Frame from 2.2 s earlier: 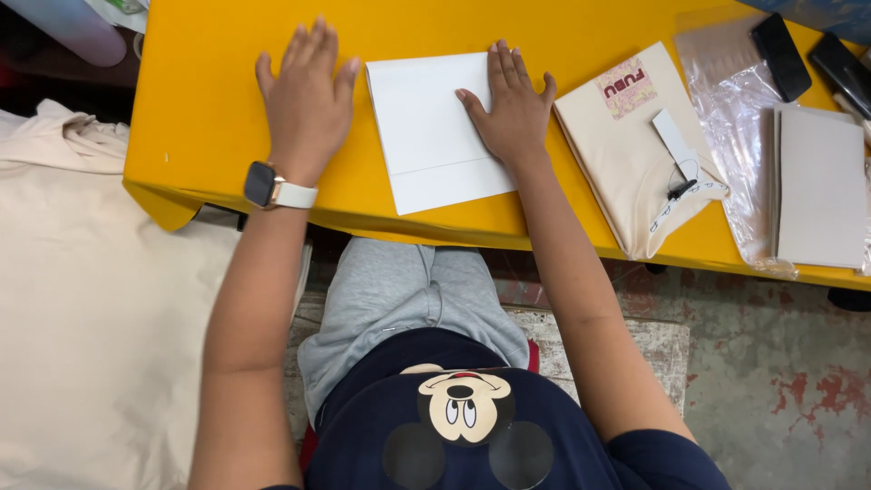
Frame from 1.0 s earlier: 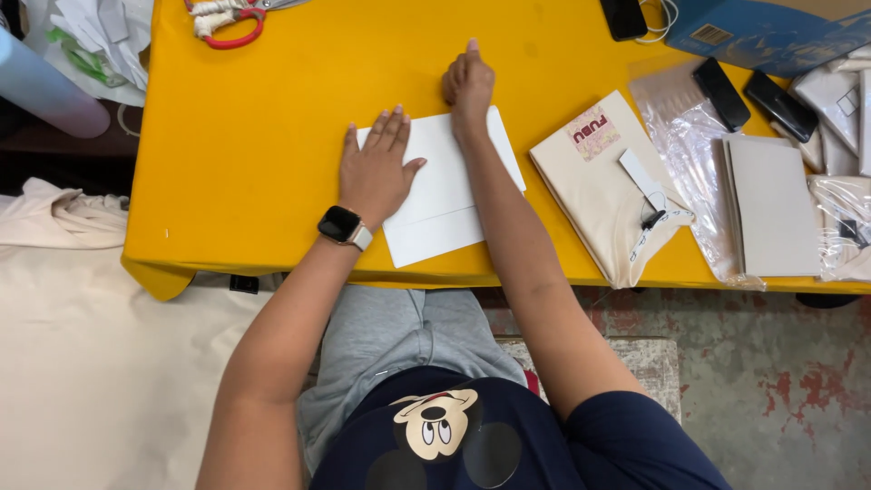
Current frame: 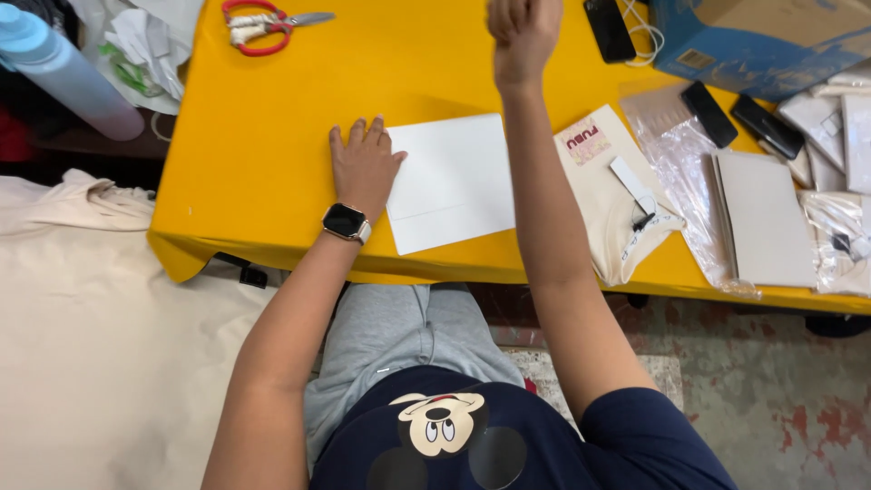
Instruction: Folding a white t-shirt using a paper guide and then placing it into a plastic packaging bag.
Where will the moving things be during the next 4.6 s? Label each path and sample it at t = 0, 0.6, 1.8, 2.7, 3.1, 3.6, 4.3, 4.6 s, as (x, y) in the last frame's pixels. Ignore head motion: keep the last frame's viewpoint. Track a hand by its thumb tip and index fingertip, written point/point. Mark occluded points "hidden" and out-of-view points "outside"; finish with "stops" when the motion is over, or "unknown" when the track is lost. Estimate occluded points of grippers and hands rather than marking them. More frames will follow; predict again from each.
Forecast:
stack of white paper sheets: (449, 182) (446, 187) (452, 183) (437, 156) (442, 147) (433, 73) outside outside
left hand: (403, 154)/(385, 130) (401, 160)/(389, 142) (400, 160)/(392, 143) (370, 204)/(377, 160) (369, 188)/(374, 181) (322, 83)/(301, 62) (390, 29)/(390, 32) (376, 2)/(380, 2)
right hand: outside/(524, 34) (487, 63)/(492, 97) (492, 63)/(487, 101) (516, 202)/(507, 189) (471, 207)/(469, 189) (438, 161)/(439, 141) (583, 154)/(584, 142) (644, 159)/(661, 157)

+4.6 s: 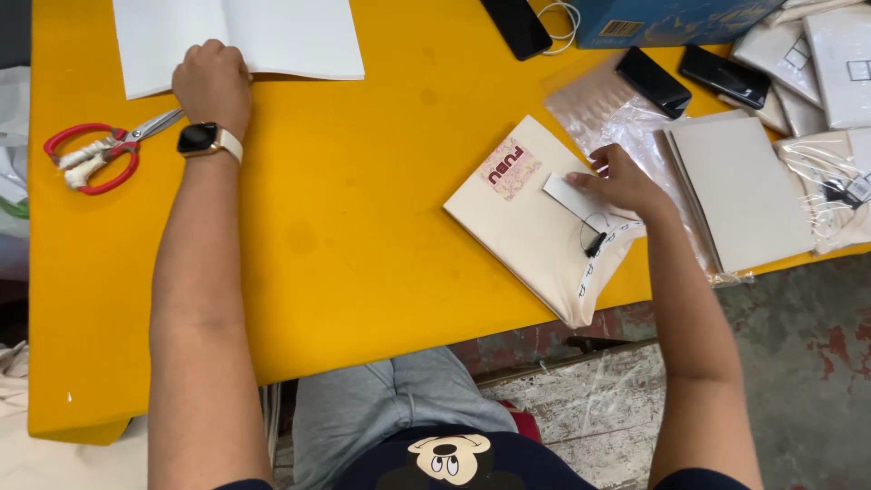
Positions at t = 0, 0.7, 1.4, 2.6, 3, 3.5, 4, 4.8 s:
stack of white paper sheets: (238, 34) (150, 179) stops
thin white paper sheet: hidden (294, 142) (300, 258) (241, 247) (277, 225) (347, 213) (374, 289) (355, 292)
folded cream t-shirt with tags: (542, 215) (543, 204) (455, 250) (412, 264) (410, 261) (417, 273) (442, 287) (393, 299)
left hand: (234, 76)/(238, 75) (292, 178)/(311, 159) (355, 279)/(344, 236) (270, 209)/(262, 183) (275, 193)/(242, 183) (329, 196)/(338, 180) (445, 303)/(437, 276) (353, 282)/(375, 241)
right hand: (570, 178)/(592, 164) (578, 177)/(581, 160) (475, 213)/(476, 194) (461, 237)/(471, 214) (486, 253)/(483, 244) (514, 245)/(520, 243) (456, 287)/(434, 263) (415, 271)/(413, 222)

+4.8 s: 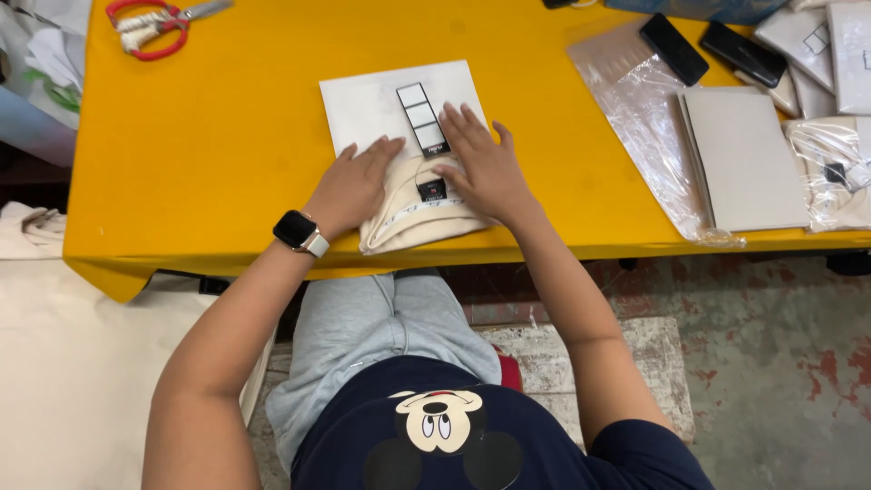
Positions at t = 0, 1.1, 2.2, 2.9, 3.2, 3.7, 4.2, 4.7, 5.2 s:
thin white paper sheet: (395, 109) (407, 93) (387, 126) (426, 123) stops
folded cream t-shirt with tags: (415, 177) (415, 170) (413, 185) (434, 195) stops
clear plastic bag: hidden hidden hidden hidden (652, 128) (537, 32) (408, 0) (390, 13) (403, 6)
left hand: (376, 180)/(401, 143) (423, 113)/(403, 79) (351, 123)/(329, 97) (420, 111)/(398, 81) (437, 130)/(422, 109) (467, 69)/(438, 31) outside (380, 42)/(377, 33) (379, 31)/(393, 21)
right hand: (436, 168)/(440, 124) (442, 154)/(444, 130) (399, 113)/(399, 77) (523, 40)/(533, 25) (591, 66)/(588, 64) (494, 17)/(506, 18) (479, 50)/(464, 43) (451, 45)/(450, 40) (443, 50)/(448, 27)

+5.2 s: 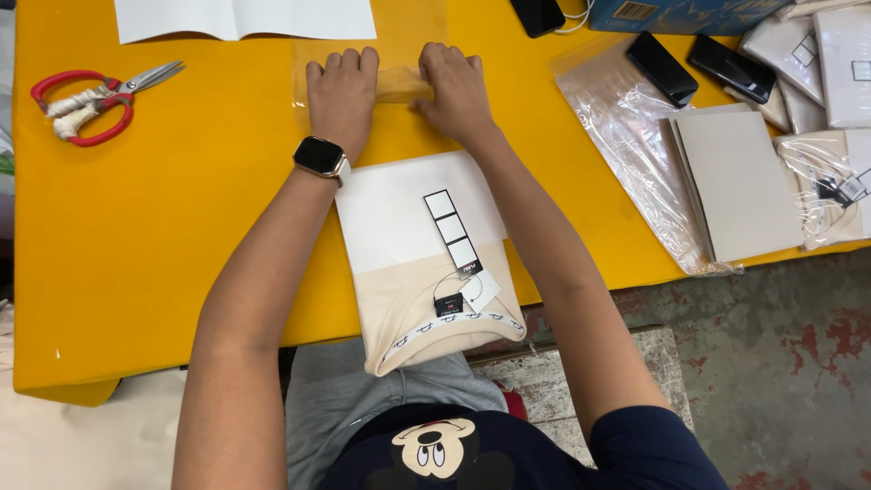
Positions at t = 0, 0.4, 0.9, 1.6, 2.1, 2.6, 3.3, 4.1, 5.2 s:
thin white paper sheet: (415, 212) (415, 212) (415, 212) (415, 212) (415, 212) (415, 212) (415, 212) (415, 212) (373, 251)
folded cream t-shirt with tags: (430, 279) (430, 279) (430, 279) (430, 279) (430, 279) (430, 279) (430, 279) (430, 279) (419, 312)
clear plastic bag: (374, 54) (371, 54) (374, 49) (397, 56) (409, 87) (397, 121) (427, 84) (407, 122) (359, 204)
left hand: (350, 83)/(365, 71) (356, 85)/(372, 74) (366, 79)/(378, 73) (375, 73)/(376, 57) (382, 98)/(386, 106) (347, 158)/(352, 145) (374, 99)/(380, 97) (312, 159)/(312, 168) (366, 327)/(369, 306)
right hand: (422, 97)/(426, 74) (434, 95)/(430, 80) (419, 94)/(424, 81) (404, 114)/(443, 69) (478, 128)/(469, 121) (445, 216)/(437, 188) (481, 130)/(476, 117) (447, 230)/(437, 200) (486, 281)/(466, 249)

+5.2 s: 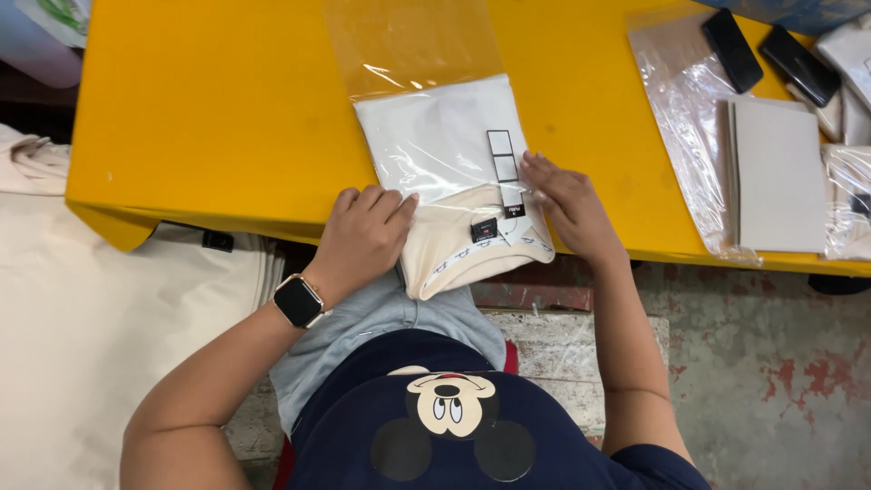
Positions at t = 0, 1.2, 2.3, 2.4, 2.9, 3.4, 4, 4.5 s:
thin white paper sheet: (435, 139) (453, 147) (446, 136) (446, 140) (442, 136) (450, 147) (441, 103) (443, 107)
folded cream t-shirt with tags: (460, 218) (455, 223) (465, 228) (467, 230) (471, 225) (473, 233) (460, 178) (455, 177)
clear plastic bag: (426, 95) (444, 113) (438, 106) (439, 106) (440, 104) (446, 126) stops
left hand: (407, 220)/(414, 201) (427, 151)/(427, 159) (452, 201)/(455, 206) (455, 206)/(460, 208) (461, 212)/(468, 207) (463, 228)/(475, 228) (457, 215)/(471, 208) (453, 225)/(463, 222)
right hand: (530, 202)/(516, 169) (542, 214)/(535, 210) (503, 198)/(513, 192) (500, 195)/(527, 166) (501, 188)/(491, 164) (510, 277)/(510, 212) (489, 238)/(523, 201) (496, 251)/(522, 197)

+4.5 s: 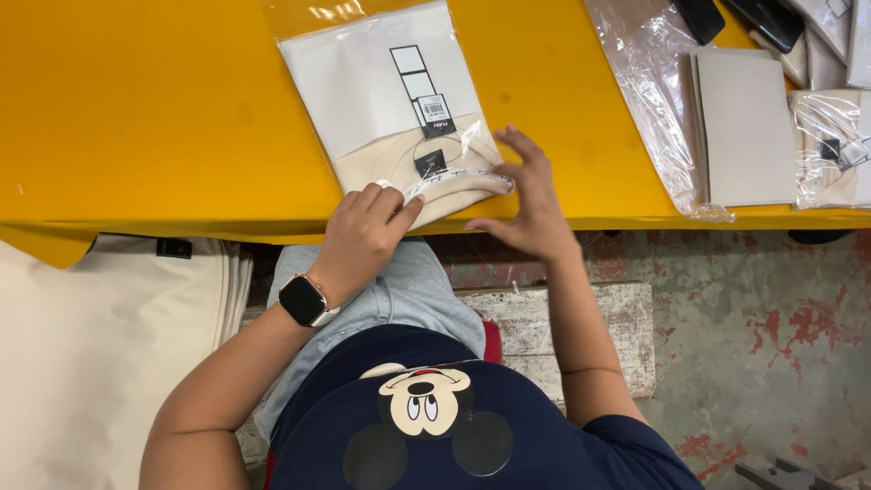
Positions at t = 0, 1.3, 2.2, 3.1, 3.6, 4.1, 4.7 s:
thin white paper sheet: (378, 79) (349, 51) outside (351, 64) (369, 53) (314, 79) (365, 165)
folded cream t-shirt with tags: (412, 157) (386, 132) (345, 83) (386, 141) (404, 134) (402, 80) (371, 81)
clear plastic bag: (388, 102) (381, 123) (333, 68) (376, 126) (409, 142) (394, 83) (375, 73)
left hand: (407, 206)/(419, 202) (464, 299)/(487, 278) (444, 215)/(467, 198) (499, 273)/(524, 262) (454, 158)/(473, 141) (279, 127)/(245, 109) (374, 70)/(357, 18)
right hand: (457, 230)/(478, 170) (438, 209)/(416, 180) (442, 173)/(423, 153) (426, 173)/(415, 158) (457, 177)/(442, 170) (619, 106)/(587, 91) (398, 57)/(385, 8)

